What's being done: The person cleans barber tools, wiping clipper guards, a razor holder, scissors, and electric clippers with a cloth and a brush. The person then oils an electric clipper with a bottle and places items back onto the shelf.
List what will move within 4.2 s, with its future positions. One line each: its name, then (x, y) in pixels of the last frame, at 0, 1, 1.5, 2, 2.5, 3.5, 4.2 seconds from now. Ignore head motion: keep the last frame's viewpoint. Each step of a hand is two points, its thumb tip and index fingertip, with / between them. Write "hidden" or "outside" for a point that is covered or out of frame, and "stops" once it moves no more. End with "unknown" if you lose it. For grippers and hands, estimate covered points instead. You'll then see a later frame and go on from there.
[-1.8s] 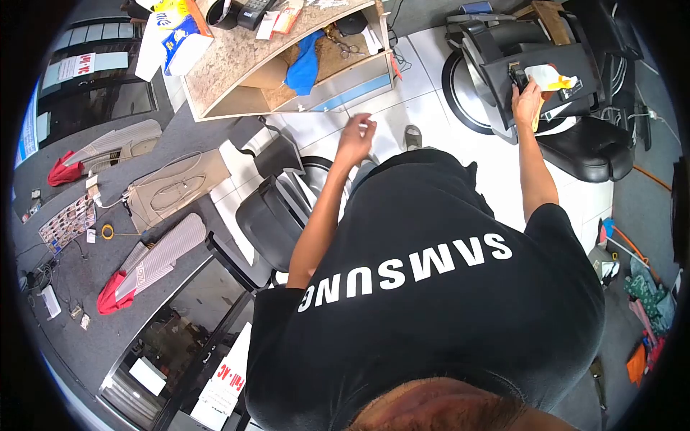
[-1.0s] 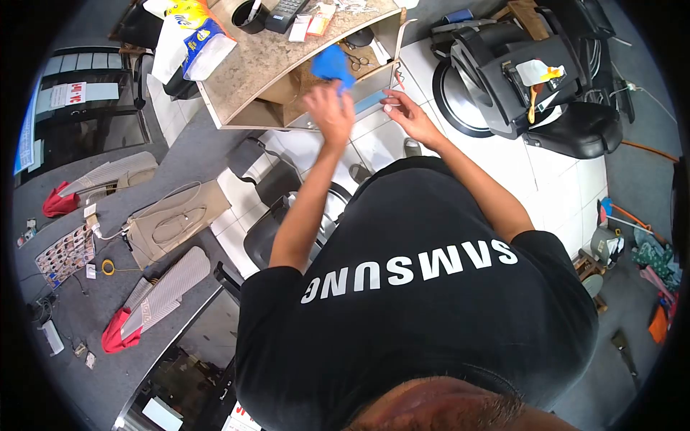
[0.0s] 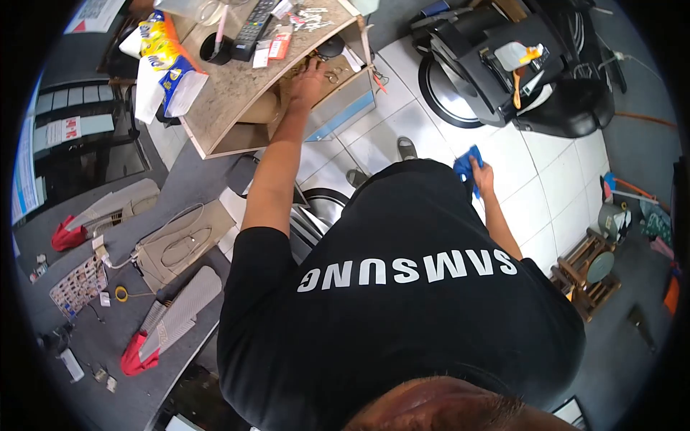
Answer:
blue cloth: (467, 168) (330, 129) (369, 133) (357, 146) (380, 127) (349, 112) (368, 139)
silver scissors: (328, 74) (316, 112) (313, 119) (324, 115) (336, 128) (346, 146) (345, 138)
left hand: (318, 77)/(322, 66) (317, 109)/(331, 101) (298, 105)/(315, 100) (320, 103)/(331, 99) (323, 129)/(323, 123) (348, 146)/(356, 148) (344, 143)/(354, 148)
right hand: (470, 157)/(472, 168) (359, 134)/(333, 133) (371, 108)/(361, 111) (338, 127)/(336, 133) (361, 125)/(359, 117) (359, 116)/(354, 103) (363, 104)/(355, 116)

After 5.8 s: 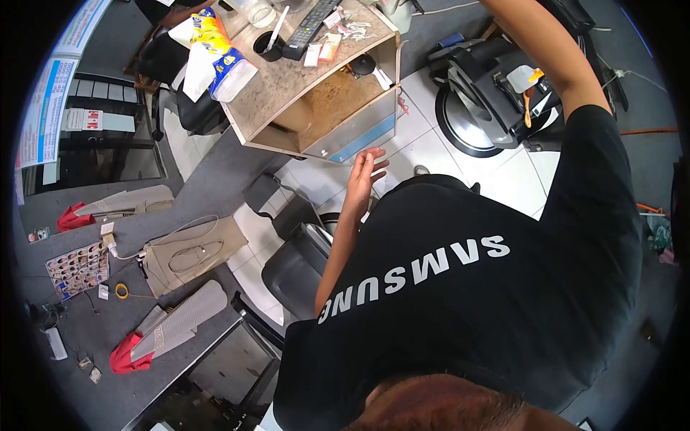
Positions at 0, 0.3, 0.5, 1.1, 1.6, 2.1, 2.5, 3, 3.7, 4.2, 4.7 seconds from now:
blue cloth: hidden (490, 2) (445, 86) (404, 122) (414, 140) (407, 138) (390, 156) (390, 160) (407, 113) (400, 160) (405, 189)

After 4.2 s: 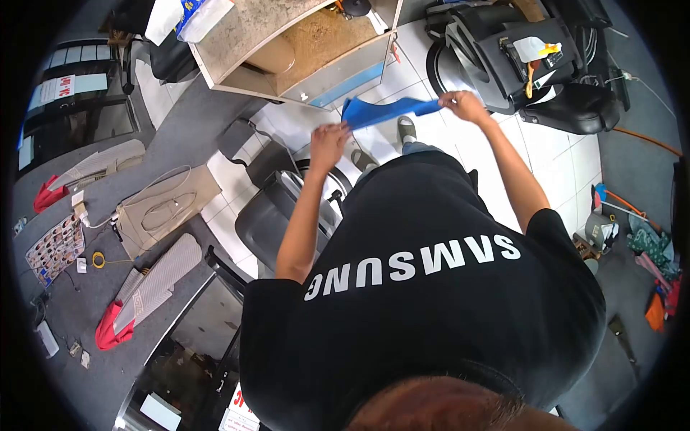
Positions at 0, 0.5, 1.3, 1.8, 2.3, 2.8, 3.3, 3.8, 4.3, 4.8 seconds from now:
blue cloth: (388, 110) (390, 141) (408, 89) (437, 84) (449, 58) (456, 78) (431, 107) (334, 74) (320, 97) (327, 69)
gold foil shaver: hidden hidden hidden hidden hidden hidden hidden hidden (308, 70) (347, 103)
left hand: (349, 134)/(348, 128) (344, 144)/(345, 141) (328, 78)/(335, 87) (428, 69)/(417, 59) (443, 93)/(439, 79) (335, 7)/(322, 2) (323, 17)/(319, 20) (333, 84)/(340, 76) (310, 91)/(329, 75) (325, 81)/(338, 76)
right hand: (441, 101)/(443, 99) (432, 117)/(431, 115) (444, 57)/(432, 61) (422, 75)/(402, 74) (447, 52)/(434, 39) (443, 71)/(432, 58) (414, 101)/(407, 87) (342, 61)/(347, 55) (329, 95)/(321, 78) (346, 60)/(338, 51)

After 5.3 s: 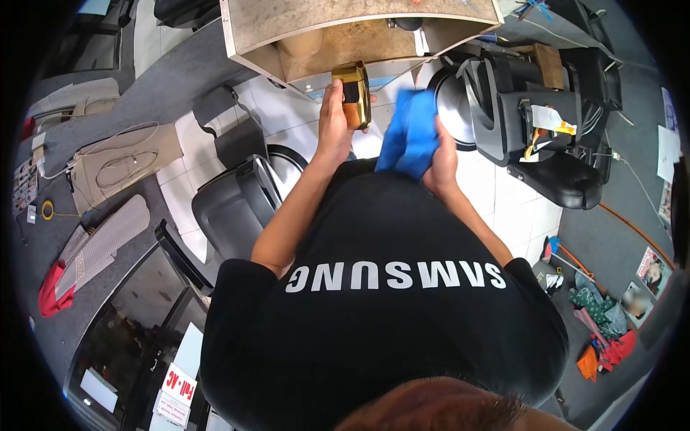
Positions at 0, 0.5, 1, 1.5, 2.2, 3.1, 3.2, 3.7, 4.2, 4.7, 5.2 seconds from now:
blue cloth: (411, 134) (345, 118) (346, 92) (386, 118) (375, 77) (336, 132) (356, 146) (360, 112) (444, 83) (447, 122) (443, 148)
gold foil shaver: (351, 95) (346, 88) (353, 127) (331, 125) (345, 119) (336, 104) (338, 117) (362, 142) (393, 117) (401, 117) (392, 125)
left hand: (334, 82)/(359, 86) (324, 95)/(355, 90) (326, 102)/(343, 96) (309, 116)/(342, 112) (319, 109)/(353, 105) (315, 113)/(350, 107) (310, 112)/(347, 106) (327, 106)/(373, 106) (360, 102)/(405, 105) (378, 102)/(408, 103) (368, 107)/(400, 112)
right hand: (440, 118)/(417, 112) (358, 131)/(350, 115) (363, 110)/(356, 97) (408, 99)/(387, 106) (384, 99)/(372, 96) (356, 153)/(343, 132) (378, 152)/(365, 141) (389, 134)/(373, 119) (459, 95)/(432, 88) (463, 116)/(447, 124) (464, 134)/(448, 145)

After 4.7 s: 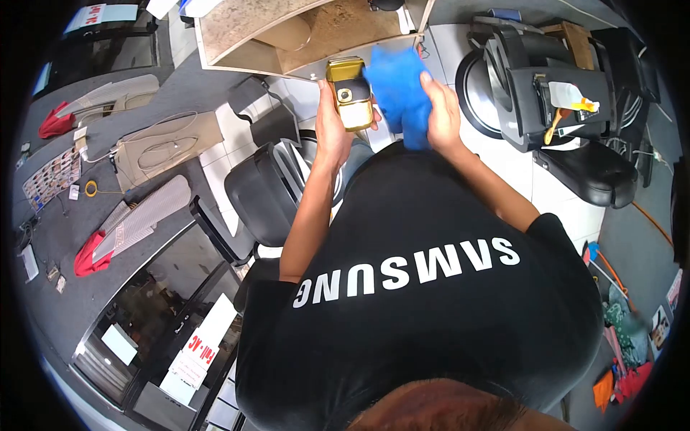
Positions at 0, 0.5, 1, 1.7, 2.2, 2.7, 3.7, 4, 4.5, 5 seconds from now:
blue cloth: (400, 93) (394, 120) (354, 145) (363, 111) (383, 105) (383, 103) (404, 110) (406, 116) (426, 122) (512, 132)
gold foil shaver: (350, 94) (346, 103) (324, 99) (308, 77) (348, 86) (350, 81) (361, 78) (367, 88) (407, 81) (536, 105)
left hand: (321, 83)/(360, 79) (318, 89)/(356, 90) (293, 90)/(329, 83) (280, 74)/(313, 68) (326, 62)/(335, 95) (345, 60)/(347, 78) (361, 72)/(359, 73) (362, 74)/(358, 81) (353, 25)/(355, 32) outside
right hand: (416, 84)/(404, 95) (413, 102)/(405, 117) (377, 140)/(367, 128) (371, 80)/(359, 97) (353, 88)/(356, 75) (360, 72)/(360, 86) (379, 84)/(376, 68) (371, 94)/(369, 91) (420, 84)/(413, 94) (540, 117)/(522, 118)

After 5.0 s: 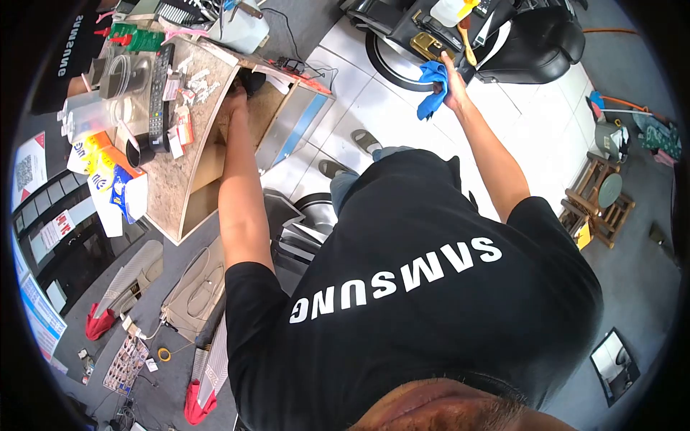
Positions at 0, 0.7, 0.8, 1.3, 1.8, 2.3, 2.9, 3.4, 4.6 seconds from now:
blue cloth: (433, 88) (427, 69) (426, 69) (429, 94) (418, 118) (316, 130) (260, 166) (271, 159) (268, 159)
orange hair trimmer: hidden hidden hidden hidden hidden (257, 152) (287, 175) (287, 178) (268, 191)
left hand: (224, 80)/(224, 79) (229, 77)/(224, 80) (227, 75)/(222, 77) (228, 75)/(223, 84) (229, 96)/(223, 103) (272, 150)/(264, 153) (295, 172)/(270, 170) (300, 180)/(271, 174) (281, 191)/(262, 185)
right hand: (444, 53)/(431, 68) (445, 39)/(431, 48) (443, 40)/(431, 49) (441, 57)/(427, 75) (418, 85)/(411, 99) (313, 127)/(312, 119) (285, 155)/(265, 157) (293, 149)/(271, 151) (291, 159)/(266, 158)

